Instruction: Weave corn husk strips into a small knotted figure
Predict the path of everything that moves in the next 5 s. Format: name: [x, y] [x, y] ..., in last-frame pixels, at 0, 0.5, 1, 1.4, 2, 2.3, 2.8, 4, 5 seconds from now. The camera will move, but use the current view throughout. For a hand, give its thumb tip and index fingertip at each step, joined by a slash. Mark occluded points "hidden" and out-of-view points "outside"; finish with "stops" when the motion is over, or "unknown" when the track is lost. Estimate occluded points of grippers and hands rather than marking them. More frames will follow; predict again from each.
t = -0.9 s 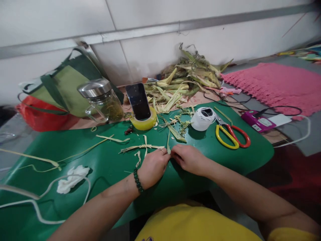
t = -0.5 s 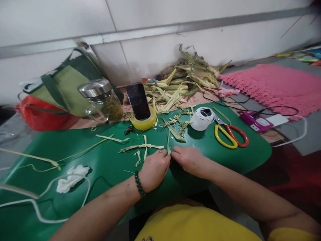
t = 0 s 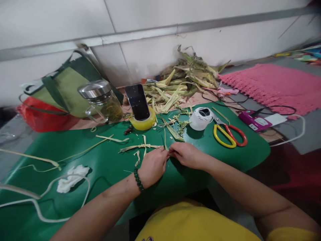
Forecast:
small pale green corn husk strip: [167, 149] [165, 149] [166, 148] [167, 145] [163, 142] [160, 139] [161, 142] [161, 145] [162, 141]
left hand: [167, 155]/[166, 158] [165, 157]/[167, 159] [164, 157]/[166, 160] [170, 152]/[171, 153] [165, 146]/[164, 150] [162, 143]/[161, 147] [163, 146]/[161, 149] [161, 147]/[164, 151] [164, 145]/[162, 151]
right hand: [172, 153]/[171, 156] [172, 152]/[170, 154] [171, 155]/[172, 156] [173, 145]/[171, 149] [167, 146]/[166, 138] [193, 121]/[189, 122] [200, 118]/[197, 123] [166, 146]/[163, 148] [168, 148]/[163, 150]

